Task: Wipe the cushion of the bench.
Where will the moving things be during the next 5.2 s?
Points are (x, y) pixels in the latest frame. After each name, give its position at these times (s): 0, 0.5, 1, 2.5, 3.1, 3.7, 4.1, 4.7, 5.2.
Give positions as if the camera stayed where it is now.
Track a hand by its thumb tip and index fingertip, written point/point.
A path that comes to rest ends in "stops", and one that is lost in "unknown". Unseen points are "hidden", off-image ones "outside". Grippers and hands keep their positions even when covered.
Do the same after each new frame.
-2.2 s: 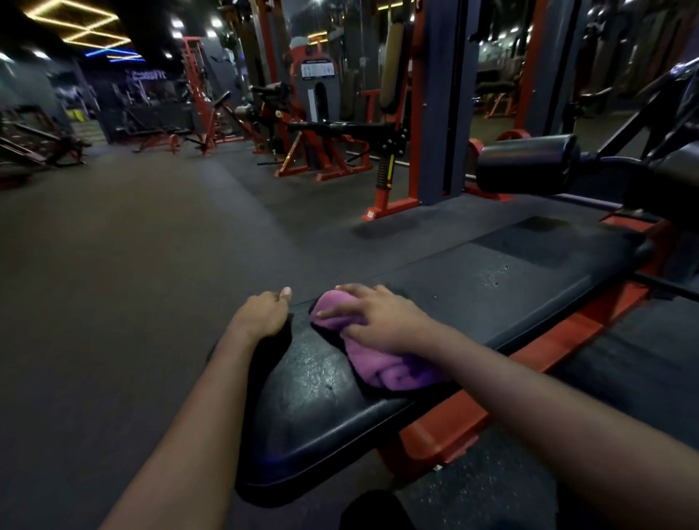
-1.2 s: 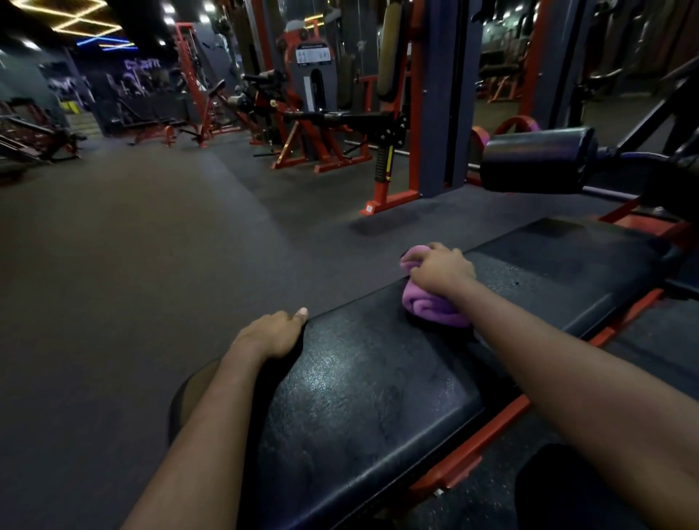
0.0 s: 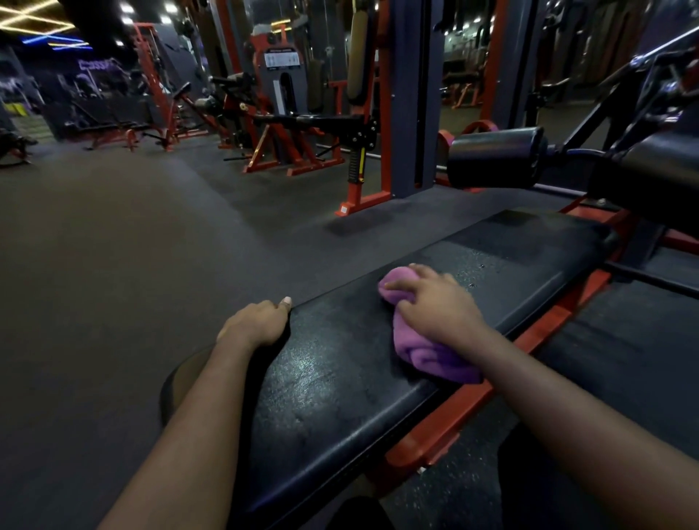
purple cleaning cloth: (424, 330) (437, 331) (441, 335) (463, 264) (446, 256) (455, 278) (515, 283) (518, 280) (531, 276)
left hand: (286, 298)/(269, 309) (308, 282)/(292, 297) (342, 272)/(329, 282) (370, 262)/(352, 274) (370, 261)/(352, 275) (369, 261)/(353, 273) (369, 261)/(353, 271) (368, 262)/(353, 269) (414, 237)/(396, 249)
right hand: (404, 302)/(385, 283) (414, 302)/(403, 287) (417, 309)/(401, 291) (450, 243)/(437, 236) (427, 241)/(413, 239) (428, 261)/(412, 250) (503, 260)/(495, 239) (501, 266)/(501, 245) (521, 261)/(516, 241)

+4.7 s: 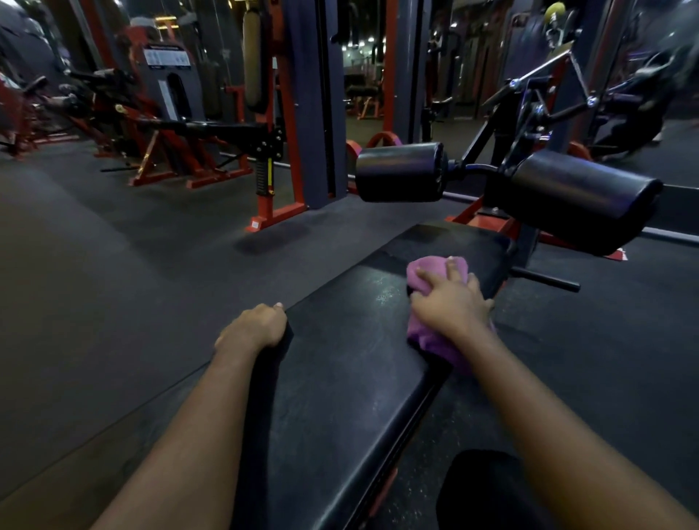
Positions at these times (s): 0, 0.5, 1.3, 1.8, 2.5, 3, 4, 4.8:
purple cleaning cloth: (439, 308) (450, 301) (429, 256) (420, 248) (453, 241) (473, 262) (473, 248) (434, 254)
left hand: (273, 302)/(257, 311) (326, 266)/(307, 279) (332, 265)/(314, 281) (332, 264)/(315, 282) (329, 264)/(315, 282) (329, 266)/(312, 283) (328, 265)/(312, 282) (317, 270)/(300, 288)
right hand: (420, 295)/(418, 270) (439, 286)/(432, 263) (413, 243)/(403, 233) (402, 233)/(388, 227) (441, 224)/(431, 220) (460, 247)/(442, 236) (465, 235)/(443, 225) (423, 240)/(402, 231)

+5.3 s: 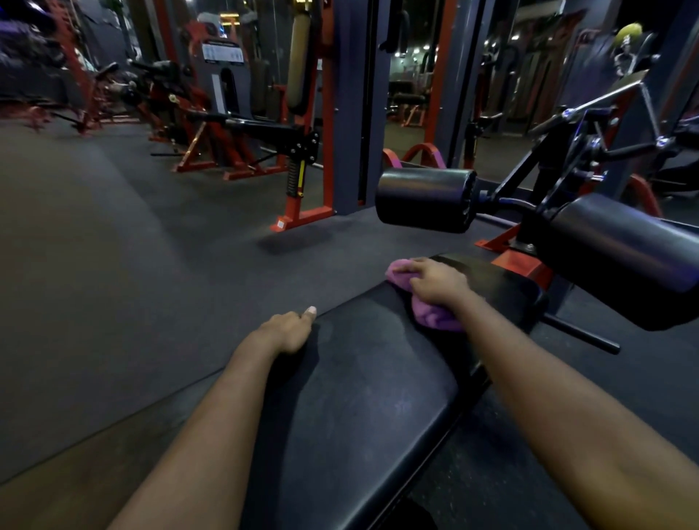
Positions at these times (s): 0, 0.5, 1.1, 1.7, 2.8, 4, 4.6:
purple cleaning cloth: (426, 297) (420, 314) (389, 347) (371, 477) (313, 423) (353, 428) (342, 439)
left hand: (310, 307)/(292, 318) (269, 328)/(263, 342) (240, 344)/(235, 354) (191, 370)/(190, 369) (84, 405)/(83, 419) outside outside
right hand: (414, 279)/(389, 269) (404, 294)/(377, 282) (364, 324)/(336, 312) (345, 455)/(294, 426) (293, 392)/(244, 382) (316, 388)/(297, 371) (308, 392)/(291, 373)

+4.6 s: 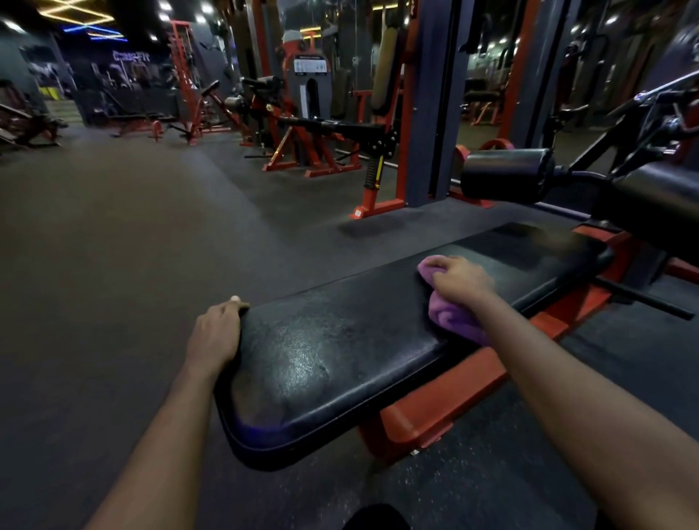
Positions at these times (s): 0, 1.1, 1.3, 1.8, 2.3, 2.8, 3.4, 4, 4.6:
purple cleaning cloth: (450, 304) (305, 384) (333, 356) (268, 421) (259, 401) (279, 420) (402, 378) (424, 364) (435, 359)
left hand: (232, 300)/(249, 304) (159, 326)/(192, 339) (178, 335)/(206, 349) (157, 328)/(185, 336) (203, 305)/(227, 330) (213, 311)/(225, 322) (219, 309)/(223, 317) (230, 307)/(220, 312) (313, 278)/(301, 291)
right hand: (431, 273)/(416, 266) (267, 373)/(227, 353) (305, 323)/(280, 309) (212, 420)/(181, 399) (227, 451)/(219, 375) (243, 451)/(259, 390) (396, 373)/(436, 341) (415, 347)/(454, 320) (425, 349)/(463, 318)

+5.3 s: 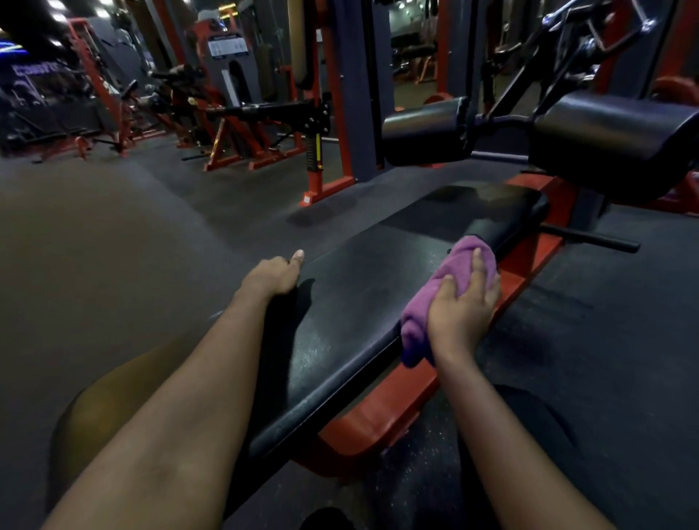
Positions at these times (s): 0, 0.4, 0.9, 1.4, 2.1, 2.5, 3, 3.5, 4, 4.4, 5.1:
purple cleaning cloth: (446, 295) (459, 278) (479, 262) (507, 240) (491, 236) (456, 203) (415, 203) (405, 215) (382, 229) (354, 241) (304, 269)
left hand: (299, 252)/(279, 270) (300, 246)/(277, 259) (316, 259)/(306, 260) (337, 251)/(328, 253) (334, 249)/(332, 257) (332, 244)/(334, 254) (333, 244)/(335, 254) (325, 242)/(318, 253) (283, 264)/(282, 276) (256, 284)/(254, 295) (178, 316)/(178, 330)
right hand: (448, 278)/(478, 250) (462, 258)/(488, 232) (485, 239)/(508, 217) (514, 220)/(536, 201) (484, 221)/(485, 196) (444, 187)/(434, 182) (396, 203)/(400, 213) (383, 206)/(387, 212) (357, 222)/(361, 227) (323, 239)/(327, 251) (274, 270)/(284, 273)

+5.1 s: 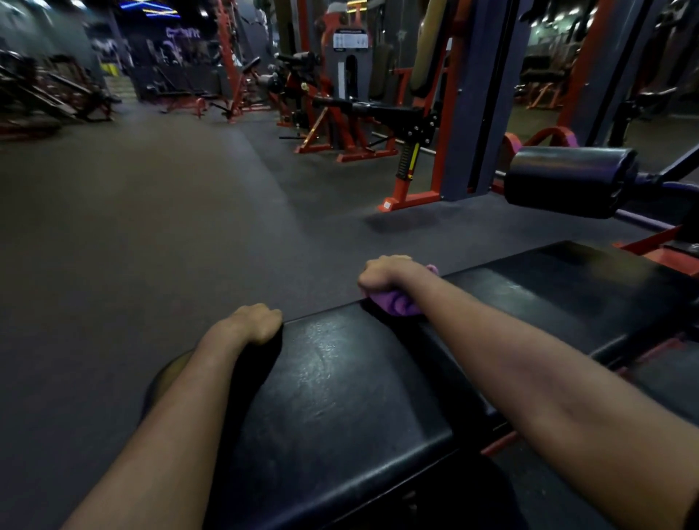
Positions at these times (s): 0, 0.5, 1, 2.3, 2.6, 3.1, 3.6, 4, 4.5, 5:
purple cleaning cloth: (398, 297) (356, 312) (275, 333) (188, 492) outside outside outside (360, 473) (419, 318) outside
left hand: (268, 309)/(261, 320) (205, 328)/(202, 339) (124, 359)/(130, 392) outside/(59, 396) (79, 367)/(130, 367) (125, 365)/(165, 373) (127, 369)/(153, 365) (142, 355)/(153, 363) (363, 234)/(370, 258) outside
right hand: (368, 290)/(375, 294) (326, 295)/(331, 297) (237, 317)/(246, 316) outside/(117, 479) outside/(97, 524) outside outside/(230, 496) (358, 407)/(362, 373) (399, 265)/(435, 227) unknown

